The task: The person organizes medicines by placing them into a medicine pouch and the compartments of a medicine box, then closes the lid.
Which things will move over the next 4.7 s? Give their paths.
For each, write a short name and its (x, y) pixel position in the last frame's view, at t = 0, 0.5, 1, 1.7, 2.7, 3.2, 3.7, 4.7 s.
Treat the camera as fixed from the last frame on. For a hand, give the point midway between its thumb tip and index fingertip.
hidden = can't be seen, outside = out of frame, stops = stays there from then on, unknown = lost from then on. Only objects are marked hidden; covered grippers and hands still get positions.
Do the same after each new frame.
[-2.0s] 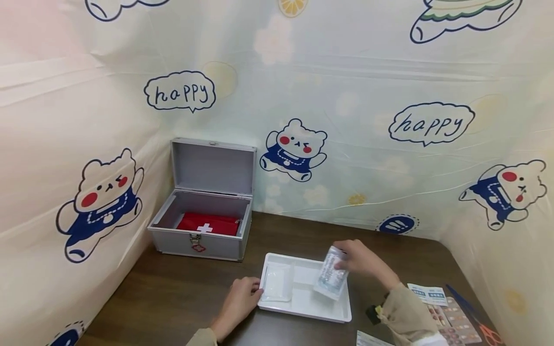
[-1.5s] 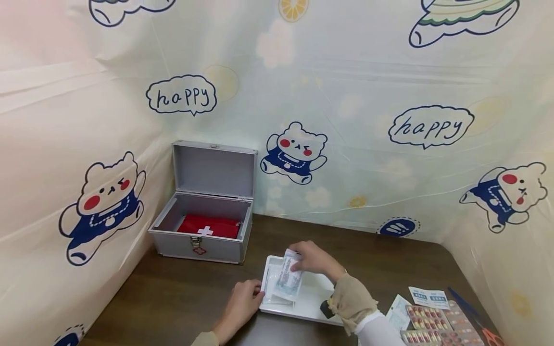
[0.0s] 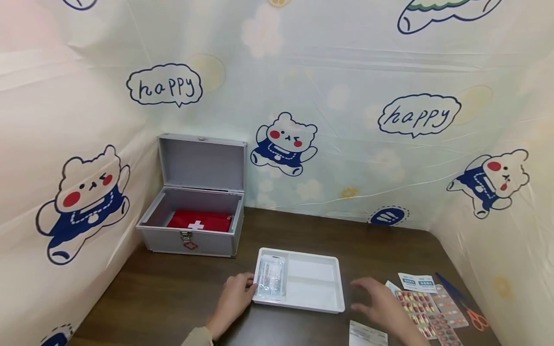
white paper dressing packet: (368, 336) (368, 336) (347, 326) (327, 316) (285, 280) (277, 273) (271, 276) (270, 277)

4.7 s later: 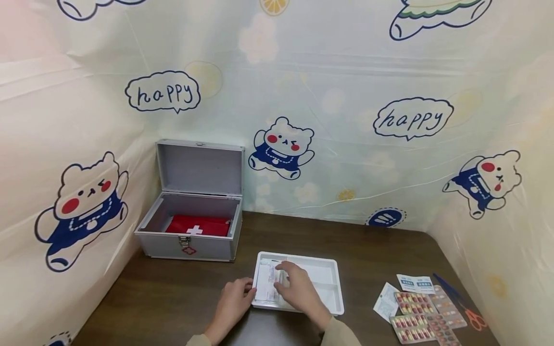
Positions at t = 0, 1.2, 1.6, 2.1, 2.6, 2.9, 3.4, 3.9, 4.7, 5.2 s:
small white sachet: (386, 302) hidden (377, 294) (371, 295) (374, 286) (371, 277) (354, 272) (323, 268) (279, 271) (272, 277)

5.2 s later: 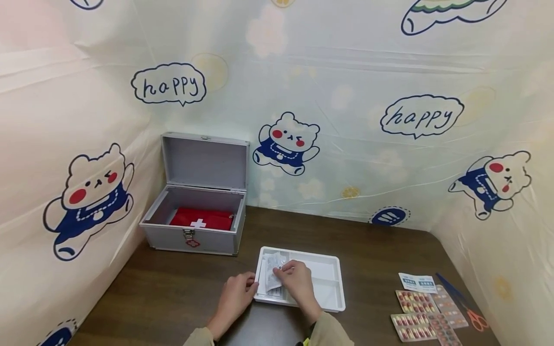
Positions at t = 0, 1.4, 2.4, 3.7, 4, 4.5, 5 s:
white twin sachet with blue labels: (417, 283) (417, 283) (409, 270) (352, 261) (328, 262) (301, 265) (281, 270)
right hand: (270, 274) (404, 276) (407, 268) (349, 255) (325, 255) (298, 259) (281, 258)

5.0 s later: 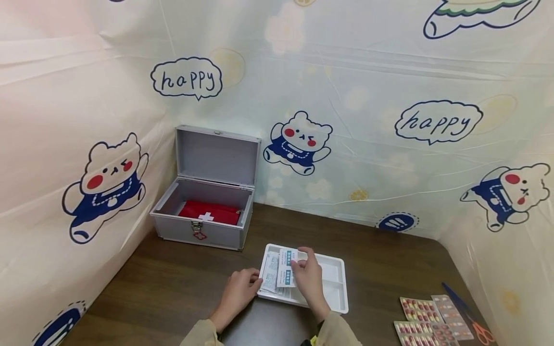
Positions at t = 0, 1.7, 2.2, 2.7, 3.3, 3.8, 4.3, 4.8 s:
red and yellow capsule blister pack: (416, 334) (416, 334) hidden hidden (394, 320) (375, 304) (339, 291) (315, 289)
red and yellow capsule blister pack: (421, 309) hidden hidden (414, 299) stops

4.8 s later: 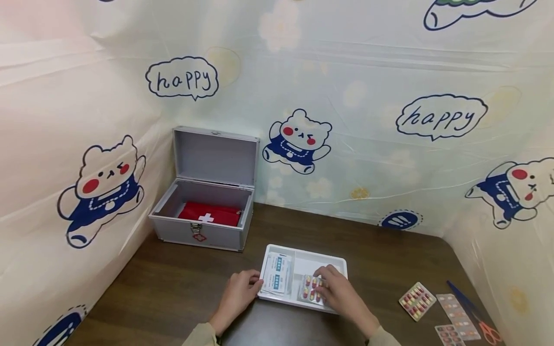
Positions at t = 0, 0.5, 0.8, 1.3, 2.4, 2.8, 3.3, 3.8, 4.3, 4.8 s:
red and yellow capsule blister pack: (417, 301) (417, 301) (417, 301) hidden hidden (404, 295) (387, 286) (361, 285) (327, 286) (317, 292)
right hand: (307, 285) (304, 288) (317, 286) (383, 283) unknown

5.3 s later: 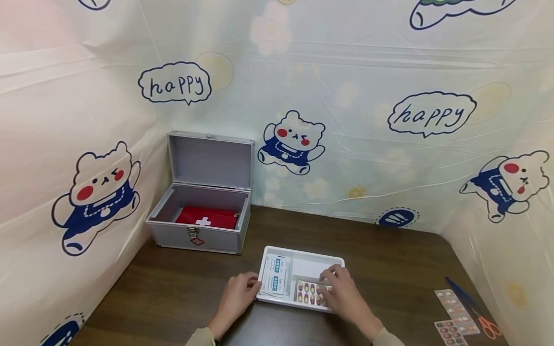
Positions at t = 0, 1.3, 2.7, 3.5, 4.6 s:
silver blister pack of pink tablets: (456, 311) hidden hidden (382, 283) (319, 289)

